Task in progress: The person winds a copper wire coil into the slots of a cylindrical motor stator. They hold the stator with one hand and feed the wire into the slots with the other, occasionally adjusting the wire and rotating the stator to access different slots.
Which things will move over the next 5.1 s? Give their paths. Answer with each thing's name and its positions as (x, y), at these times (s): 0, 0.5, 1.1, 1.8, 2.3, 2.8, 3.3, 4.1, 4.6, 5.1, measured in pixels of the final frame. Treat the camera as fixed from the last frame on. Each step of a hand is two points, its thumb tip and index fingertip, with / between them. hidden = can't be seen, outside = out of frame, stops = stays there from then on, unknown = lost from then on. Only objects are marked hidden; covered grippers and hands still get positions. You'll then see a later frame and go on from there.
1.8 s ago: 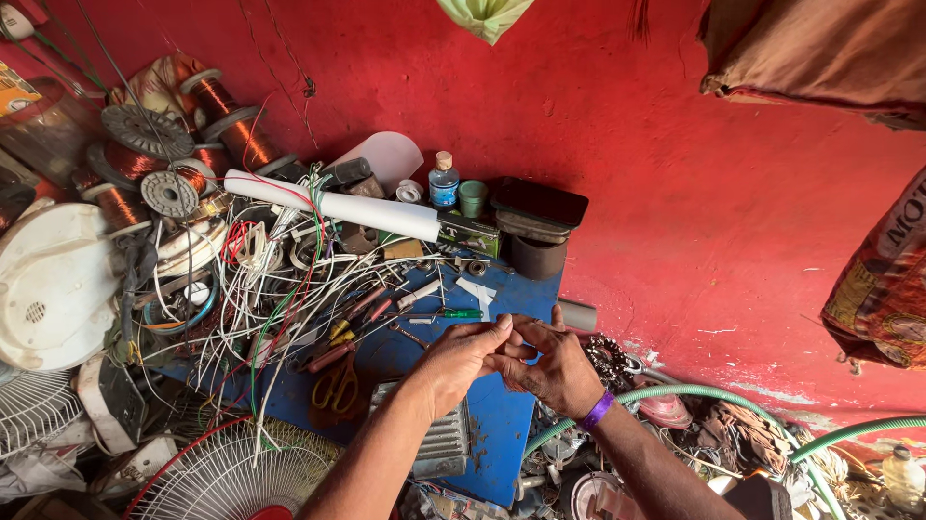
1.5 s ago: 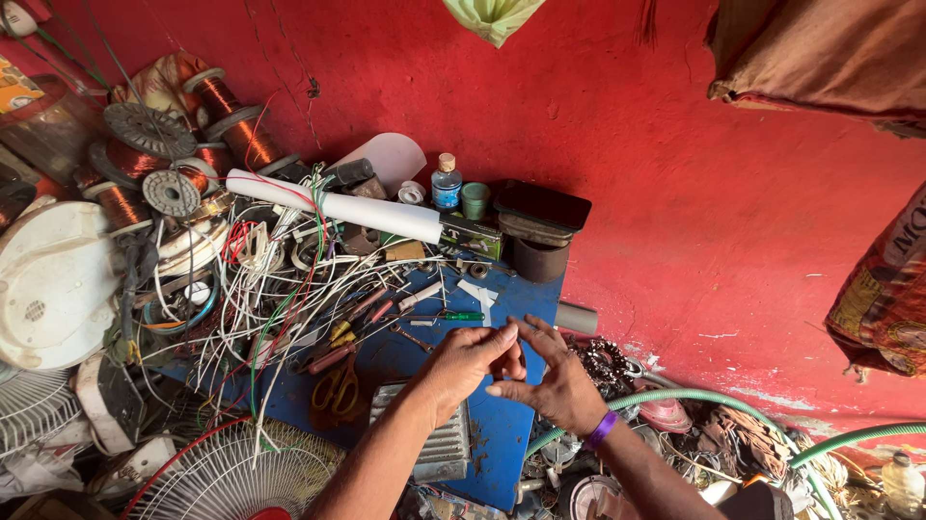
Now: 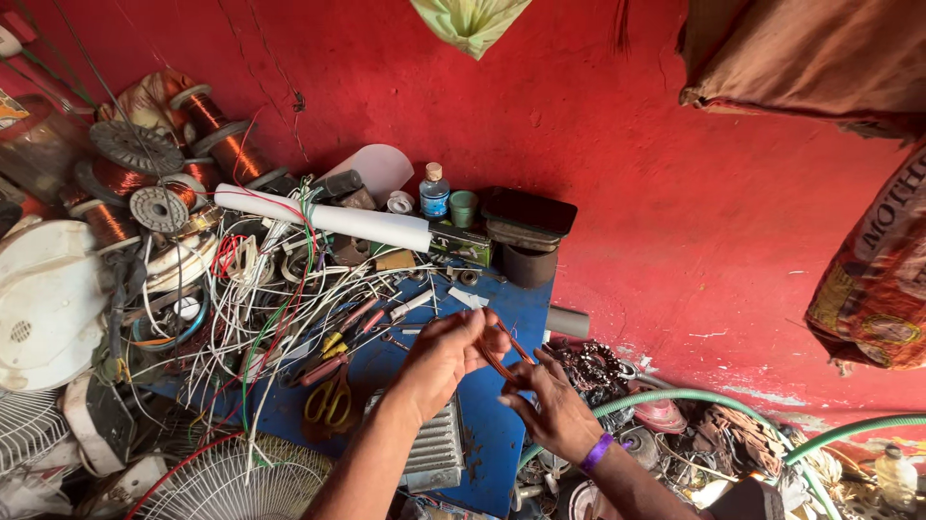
copper wire coil: (505, 355) (526, 352) (522, 344) (500, 342) (517, 352) (515, 411) (507, 405) (509, 423) stops
ribbed metal motor stator: (417, 442) (417, 442) (417, 442) (417, 442) (417, 442) (419, 433) (408, 435) (383, 474) (392, 470) (398, 465)
left hand: (480, 313)/(497, 326) (516, 348)/(516, 344) (520, 336)/(535, 339) (500, 319)/(515, 325) (494, 333)/(501, 343) (450, 467)/(465, 367) (448, 445)/(456, 411) (355, 453)/(367, 441) (370, 420)/(391, 419) (413, 414)/(438, 424)
right hand: (507, 402)/(515, 376) (509, 387)/(517, 384) (518, 374)/(516, 357) (499, 359)/(490, 372) (502, 371)/(496, 370) (518, 453)/(501, 423) (500, 448)/(485, 419) (496, 461)/(481, 425) (497, 466)/(488, 432) (507, 467)/(493, 440)

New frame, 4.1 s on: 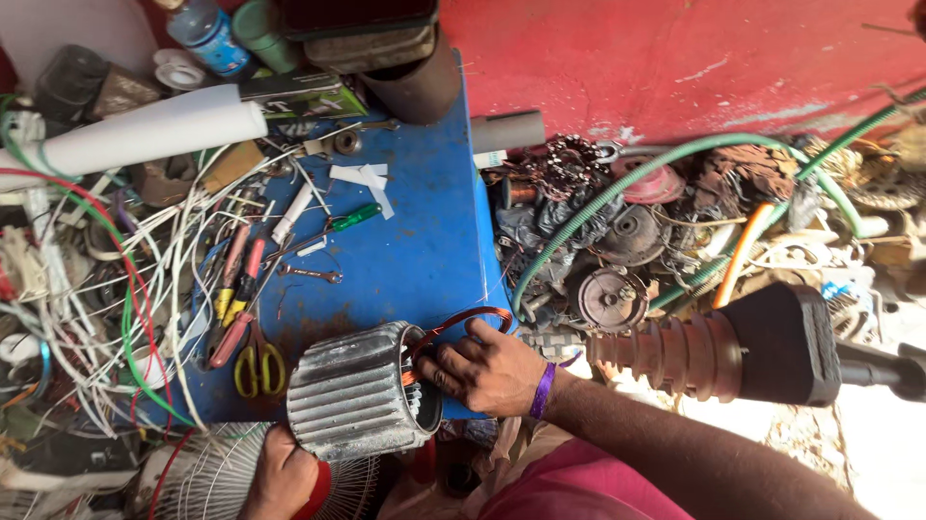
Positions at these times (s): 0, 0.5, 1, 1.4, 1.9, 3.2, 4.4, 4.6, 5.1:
copper wire coil: (454, 335) (461, 339) (461, 335) (459, 332) (463, 331) (460, 330) (449, 334) (445, 335) (425, 350)
left hand: (305, 427)/(313, 402) (296, 394)/(322, 375) (339, 370)/(375, 361) (336, 371)/(369, 356) (333, 370)/(364, 353) (330, 373)/(357, 353) (325, 374)/(350, 356) (325, 376)/(350, 358) (334, 380)/(357, 363)
right hand: (456, 388)/(421, 359) (460, 390)/(433, 361) (472, 390)/(443, 367) (469, 391)/(442, 367) (469, 380)/(441, 360) (465, 385)/(442, 359) (473, 410)/(467, 399) (471, 405)/(452, 381) (460, 386)/(445, 362)

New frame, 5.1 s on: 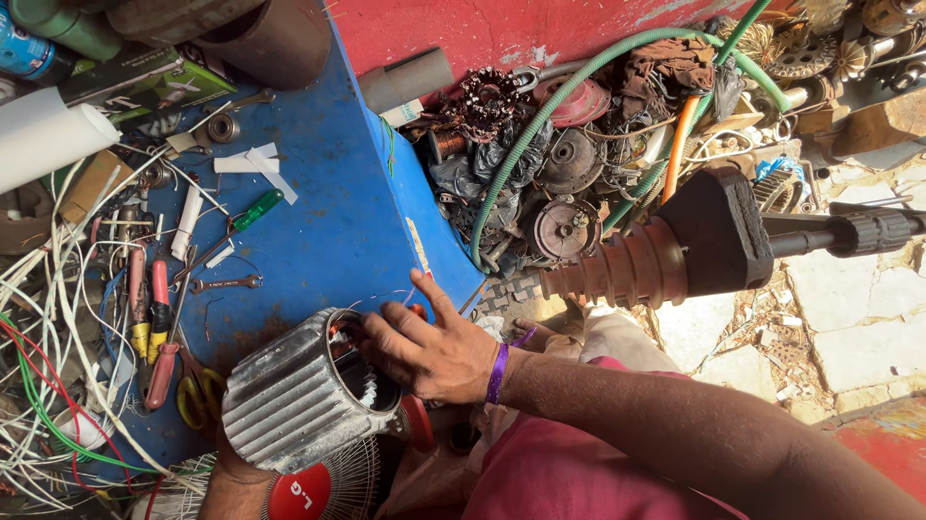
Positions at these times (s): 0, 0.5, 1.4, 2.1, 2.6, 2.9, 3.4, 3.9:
copper wire coil: (347, 338) (341, 333) (332, 330) (336, 326) (339, 329) (337, 329) (334, 321) (346, 317)
left hand: (271, 387)/(295, 363) (263, 389)/(288, 359) (304, 416)/(278, 393) (298, 412)/(259, 385) (284, 419)/(263, 395) (302, 417)/(281, 400) (311, 412)/(286, 387) (269, 429)/(264, 390)
right hand: (393, 367)/(372, 345) (390, 369)/(375, 359) (403, 359)/(394, 352) (385, 368)/(377, 356) (388, 351)/(362, 346) (373, 345)/(366, 337) (363, 349)/(371, 333) (371, 351)/(375, 340)

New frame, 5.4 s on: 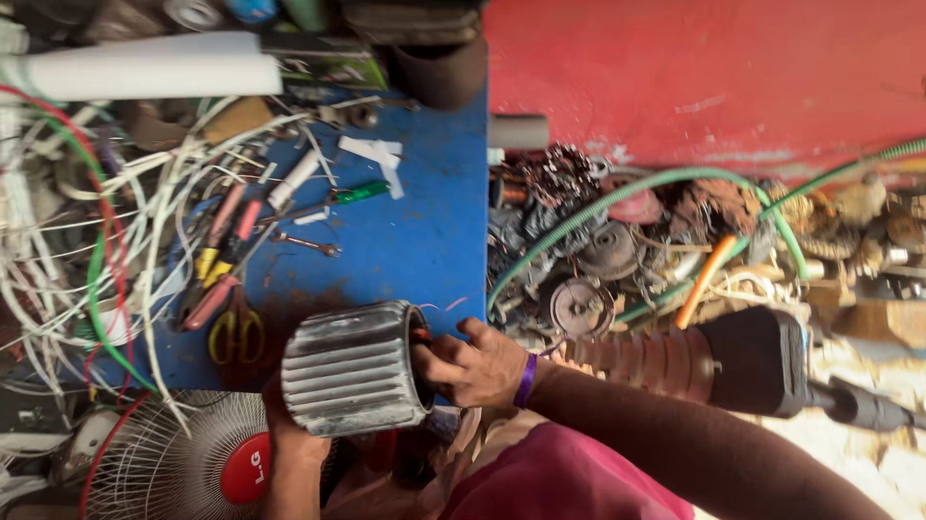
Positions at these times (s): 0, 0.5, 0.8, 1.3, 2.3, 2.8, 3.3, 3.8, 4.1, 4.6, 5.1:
copper wire coil: (420, 335) hidden hidden hidden (404, 365) (404, 365) (404, 365) (404, 365) (404, 365) (395, 348) (397, 343)
ribbed metal motor stator: (356, 368) (359, 368) (358, 384) (357, 384) (338, 408) (338, 408) (338, 408) (338, 408) (330, 383) (332, 373) (330, 370)
white insulation paper strip: (389, 170) (389, 170) (389, 170) (389, 170) (423, 185) (431, 264) (439, 346) (448, 433) (395, 364) (395, 359) (395, 354)
left hand: (286, 364)/(306, 348) (304, 357)/(318, 341) (308, 362)/(329, 351) (318, 367)/(331, 356) (323, 501)/(318, 470) unknown
right hand: (441, 374)/(421, 362) (449, 375)/(418, 362) (451, 362)/(423, 356) (453, 361)/(450, 356) (424, 147)/(413, 172) (570, 463)/(523, 480) outside (502, 479)/(468, 468) (441, 386)/(407, 373) (423, 376)/(393, 362) (414, 373)/(396, 354)

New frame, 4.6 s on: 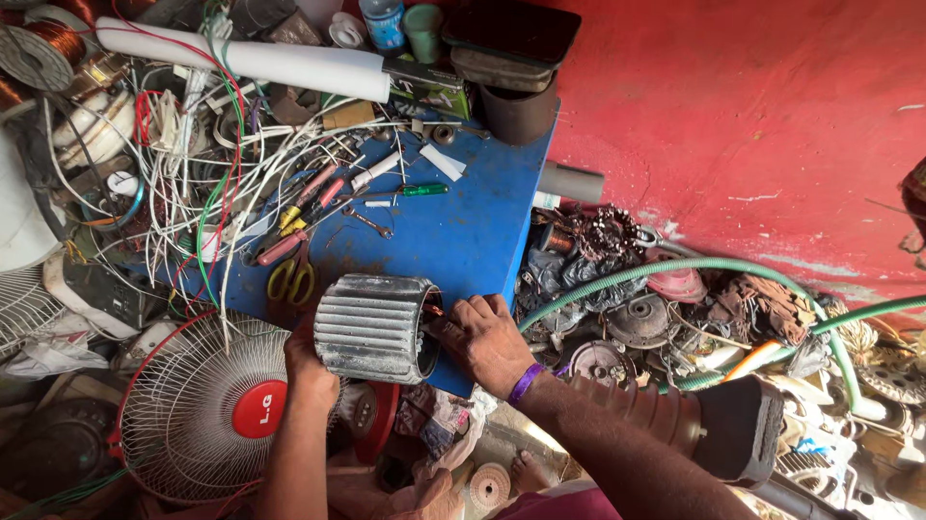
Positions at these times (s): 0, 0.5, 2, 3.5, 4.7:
right hand: (448, 340)/(428, 321) (441, 336)/(432, 316) (443, 338)/(433, 319) (460, 341)/(428, 316) (456, 326)/(453, 315)

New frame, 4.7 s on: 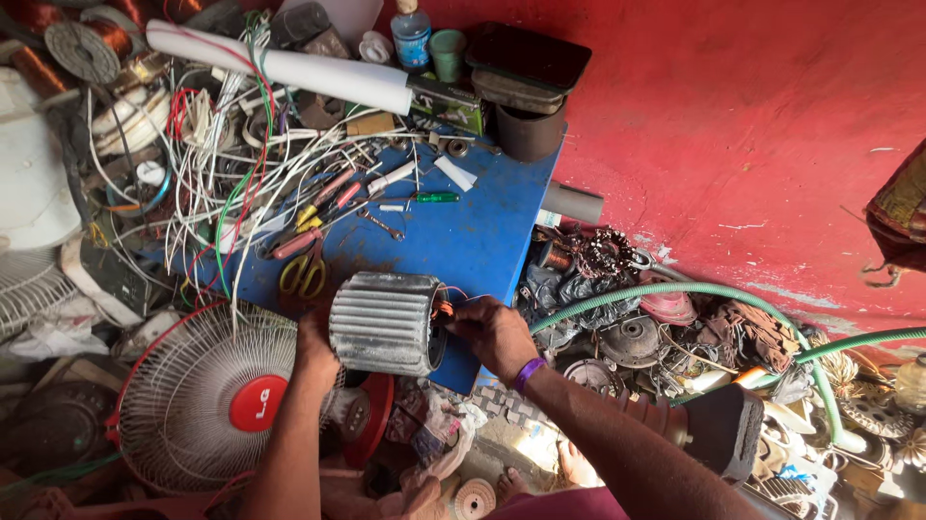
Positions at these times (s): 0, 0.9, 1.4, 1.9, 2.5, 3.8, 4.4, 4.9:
copper wire coil: (444, 308) (394, 335) (367, 351) (383, 346) (377, 333) (462, 321) (464, 321) (471, 319)
ribbed metal motor stator: (386, 324) (417, 336) (462, 341) (422, 346) (448, 339) (401, 342) stops
left hand: (334, 306)/(352, 299) (350, 321)/(368, 305) (361, 318)/(378, 336) (370, 332)/(389, 325) (376, 309)/(377, 308) (352, 307)/(365, 301) (357, 314)/(364, 299) (349, 308)/(362, 299)
right hand: (457, 328)/(454, 318) (489, 342)/(482, 331) (525, 353)/(516, 340) unknown

